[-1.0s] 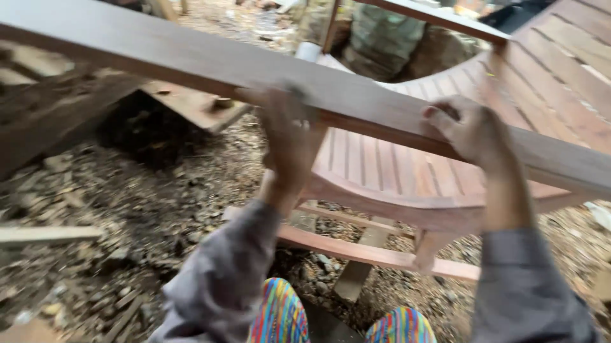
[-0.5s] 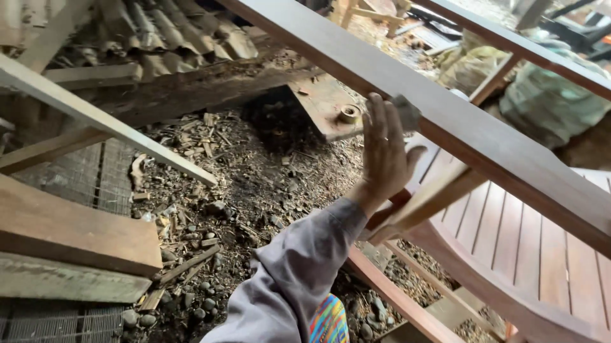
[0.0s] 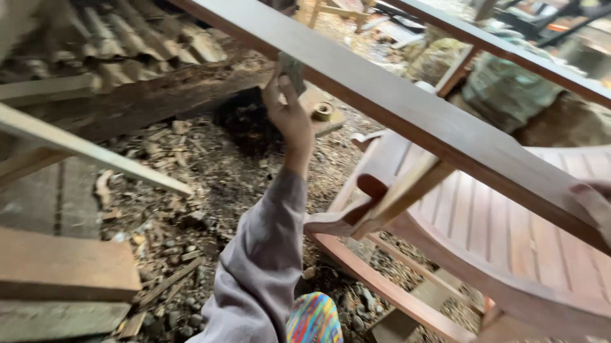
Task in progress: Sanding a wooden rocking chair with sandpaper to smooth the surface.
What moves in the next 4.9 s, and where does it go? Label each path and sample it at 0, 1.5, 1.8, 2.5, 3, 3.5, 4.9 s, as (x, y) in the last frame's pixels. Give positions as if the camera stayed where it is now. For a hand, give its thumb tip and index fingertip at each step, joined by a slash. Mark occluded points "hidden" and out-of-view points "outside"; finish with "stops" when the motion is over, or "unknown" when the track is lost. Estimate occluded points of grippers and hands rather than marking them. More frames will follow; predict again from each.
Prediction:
folded grey sandpaper piece: (291, 71) (458, 178) (418, 196) (437, 223) (366, 250) (387, 310) (476, 342)
dark grey sandpaper piece: hidden hidden hidden hidden hidden (349, 277) (345, 289)
left hand: (285, 80)/(279, 66) (447, 172)/(431, 163) (409, 191)/(405, 190) (437, 219)/(426, 211) (369, 243)/(366, 239) (377, 299)/(375, 302) (348, 289)/(349, 293)
right hand: (574, 186)/(575, 185) (574, 184)/(584, 188) (575, 181)/(584, 186) (447, 238)/(449, 233) (414, 241)/(423, 232) (403, 303)/(404, 301) (483, 340)/(485, 341)

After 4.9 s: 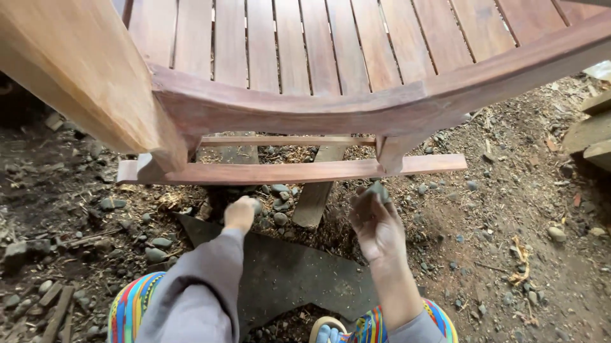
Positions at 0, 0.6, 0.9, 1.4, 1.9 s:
folded grey sandpaper piece: (370, 200) (381, 186) (372, 192) (377, 192) (383, 190)
dark grey sandpaper piece: (254, 205) (329, 193) (358, 189) (368, 183) (371, 191)
left hand: (254, 206)/(259, 206) (320, 192)/(321, 179) (359, 191)/(364, 183) (363, 188)/(364, 176) (363, 186)/(367, 178)
right hand: (375, 195)/(379, 192) (387, 186)/(394, 186) (379, 192)/(387, 195) (391, 188)/(395, 193) (405, 188)/(408, 192)

